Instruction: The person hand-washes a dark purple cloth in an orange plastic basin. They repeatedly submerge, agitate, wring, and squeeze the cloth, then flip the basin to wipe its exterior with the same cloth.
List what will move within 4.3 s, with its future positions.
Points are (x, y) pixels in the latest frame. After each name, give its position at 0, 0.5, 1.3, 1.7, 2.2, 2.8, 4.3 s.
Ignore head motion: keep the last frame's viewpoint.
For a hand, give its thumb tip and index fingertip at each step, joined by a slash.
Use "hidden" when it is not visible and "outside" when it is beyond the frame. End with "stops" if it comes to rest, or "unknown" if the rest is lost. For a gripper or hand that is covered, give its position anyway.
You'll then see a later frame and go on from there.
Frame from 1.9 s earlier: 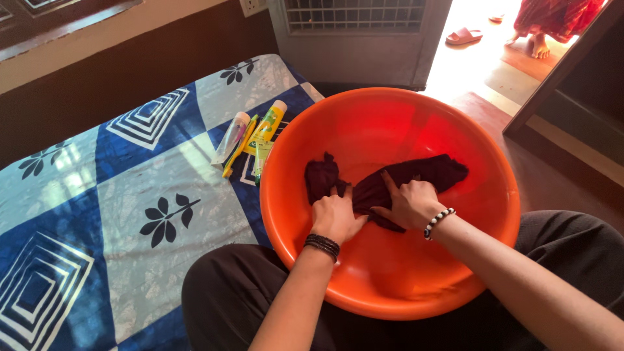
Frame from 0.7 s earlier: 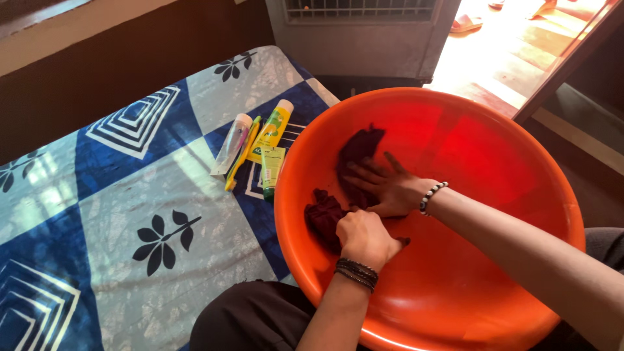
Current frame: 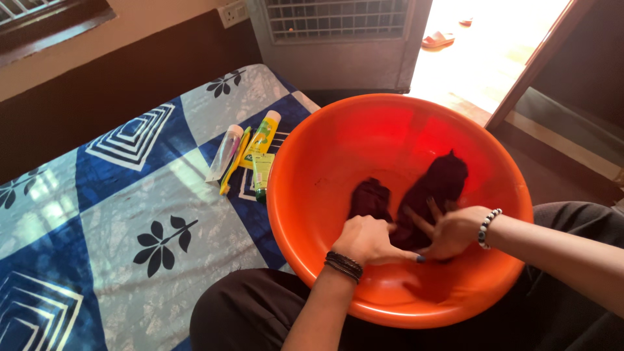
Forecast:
dark purple cloth: (414, 200) (415, 204) (347, 175) (341, 191) (387, 227) (382, 195) (411, 201)
left hand: (417, 264)/(390, 230) (416, 261)/(393, 229) (367, 232)/(352, 229) (358, 238)/(354, 234) (367, 224)/(368, 219) (361, 170)/(370, 170) (388, 183)/(365, 148)
right hand: (412, 258)/(407, 210) (413, 261)/(404, 227) (342, 205)/(343, 170) (370, 239)/(354, 204) (425, 249)/(394, 225) (424, 183)/(426, 170) (420, 197)/(411, 195)

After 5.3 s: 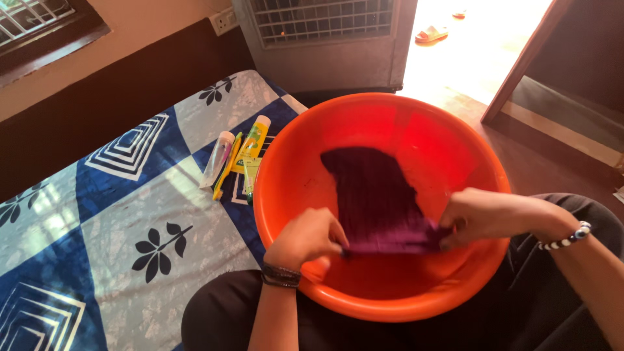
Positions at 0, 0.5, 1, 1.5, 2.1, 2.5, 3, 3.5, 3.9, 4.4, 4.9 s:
dark purple cloth: (378, 205) (367, 186) (341, 251) (410, 250) (375, 284) (421, 173) (387, 284) (351, 310) (482, 250) (342, 289) (283, 229)
orange plastic basin: (382, 207) (382, 207) (386, 207) (385, 208) (387, 208) (388, 205) (387, 206) (388, 209) (391, 206) (394, 203) (401, 213)
left hand: (339, 245)/(342, 238) (329, 172)/(315, 149) (319, 184)/(286, 158) (320, 194)/(292, 166) (321, 192)/(294, 167) (320, 190)/(295, 166) (318, 188)/(296, 169) (314, 182)/(289, 167) (304, 181)/(278, 168) (267, 159)/(268, 166) (206, 174)/(252, 165)
right hand: (442, 242)/(452, 236) (390, 179)/(395, 143) (347, 264)/(324, 244) (399, 237)/(405, 235) (389, 280)/(377, 278) (422, 193)/(417, 184) (374, 278)/(348, 262) (379, 332)/(366, 319) (497, 263)/(477, 251) (361, 319)/(324, 295) (284, 266)/(267, 250)

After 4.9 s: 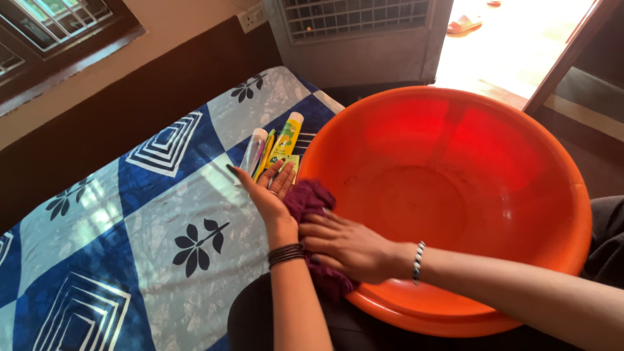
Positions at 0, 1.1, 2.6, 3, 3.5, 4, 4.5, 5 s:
dark purple cloth: (314, 224) (316, 149) (486, 140) (498, 145) (509, 141) (440, 148) (404, 167) (339, 191)
orange plastic basin: (439, 211) (431, 191) (425, 198) (423, 194) (425, 195) (424, 200) stops
left hand: (236, 167)/(281, 159) (304, 156)/(278, 152) (323, 170)/(292, 154) (322, 171)/(289, 155) (319, 169)/(290, 157) (345, 164)/(324, 142) (390, 240)/(380, 202) (377, 243)/(368, 242)
right hand: (316, 262)/(297, 246) (302, 193)/(287, 173) (496, 149)/(522, 125) (509, 149)/(539, 137) (536, 127)/(532, 131) (462, 157)/(461, 120) (387, 212)/(384, 175) (373, 231)/(344, 217)

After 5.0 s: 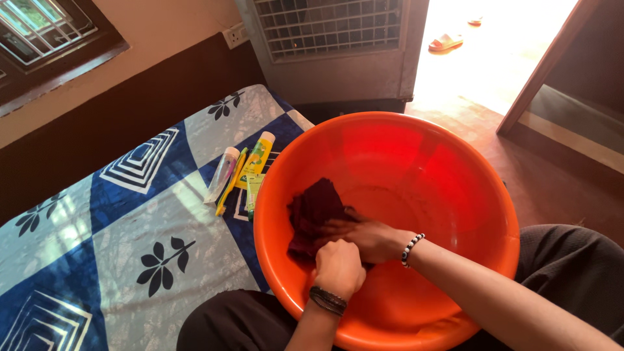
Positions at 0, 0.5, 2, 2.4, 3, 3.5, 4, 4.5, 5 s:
dark purple cloth: (318, 216) (401, 209) (357, 187) (386, 193) (334, 202) (371, 196) (373, 212) (374, 217) (375, 218)
left hand: (353, 269)/(345, 268) (379, 256)/(373, 222) (378, 253)/(362, 252) (377, 250)/(361, 250) (377, 250)/(361, 250) (364, 244)/(352, 225) (349, 245)/(342, 238) (352, 233)/(340, 219) (352, 212)/(327, 193)
right hand: (349, 257)/(322, 243) (383, 226)/(401, 225) (362, 224)/(355, 196) (371, 217)/(381, 200) (358, 230)/(334, 215) (371, 216)/(362, 192) (407, 210)/(418, 207) (392, 192)/(393, 177) (384, 173)/(382, 177)

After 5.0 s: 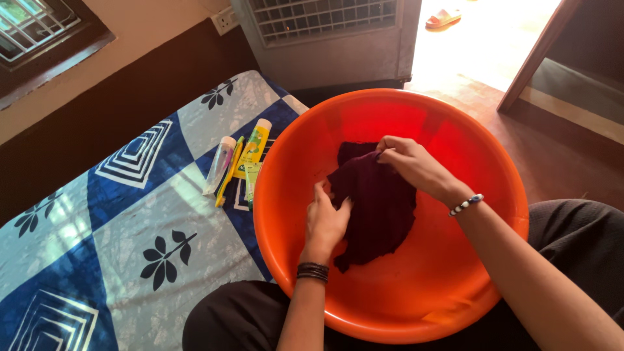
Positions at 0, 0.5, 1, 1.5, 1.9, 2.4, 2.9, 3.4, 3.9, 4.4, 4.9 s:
dark purple cloth: (374, 203) (375, 203) (375, 203) (380, 200) (385, 206) (382, 197) (380, 185) (379, 190) (368, 183) (371, 200) (376, 190)
left hand: (351, 199)/(324, 180) (352, 193)/(343, 186) (359, 194)/(346, 175) (355, 196)/(346, 190) (348, 189)/(342, 174) (324, 166)/(311, 165) (334, 172)/(324, 155) (349, 199)/(348, 163) (356, 206)/(324, 189) (351, 196)/(337, 198) (330, 179)/(311, 171)
right hand: (381, 157)/(380, 161) (388, 149)/(380, 154) (389, 154)/(382, 159) (400, 143)/(391, 147) (402, 141)/(394, 146) (406, 131)/(403, 139) (408, 124)/(405, 128) (403, 139)/(409, 128) (393, 179)/(419, 183) (378, 186)/(379, 174) (391, 154)/(396, 135)

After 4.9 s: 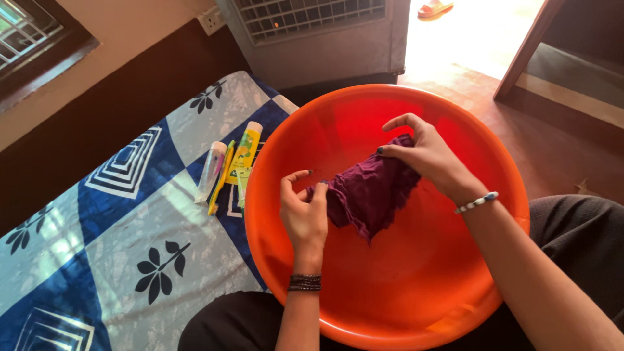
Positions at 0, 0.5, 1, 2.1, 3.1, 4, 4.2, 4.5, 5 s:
dark purple cloth: (371, 190) (364, 182) (335, 200) (338, 257) (360, 281) (366, 159) (326, 211) (388, 277) (393, 226)
left hand: (323, 181)/(303, 173) (313, 174)/(271, 166) (300, 174)/(268, 170) (261, 185)/(240, 177) (279, 184)/(252, 179) stops
right hand: (385, 152)/(390, 132) (352, 191)/(358, 169) (335, 227)/(325, 209) (335, 262)/(332, 259) (347, 286)/(355, 271) (367, 188)/(372, 171) (343, 221)/(338, 216) (389, 250)/(393, 246) (404, 215)/(390, 197)

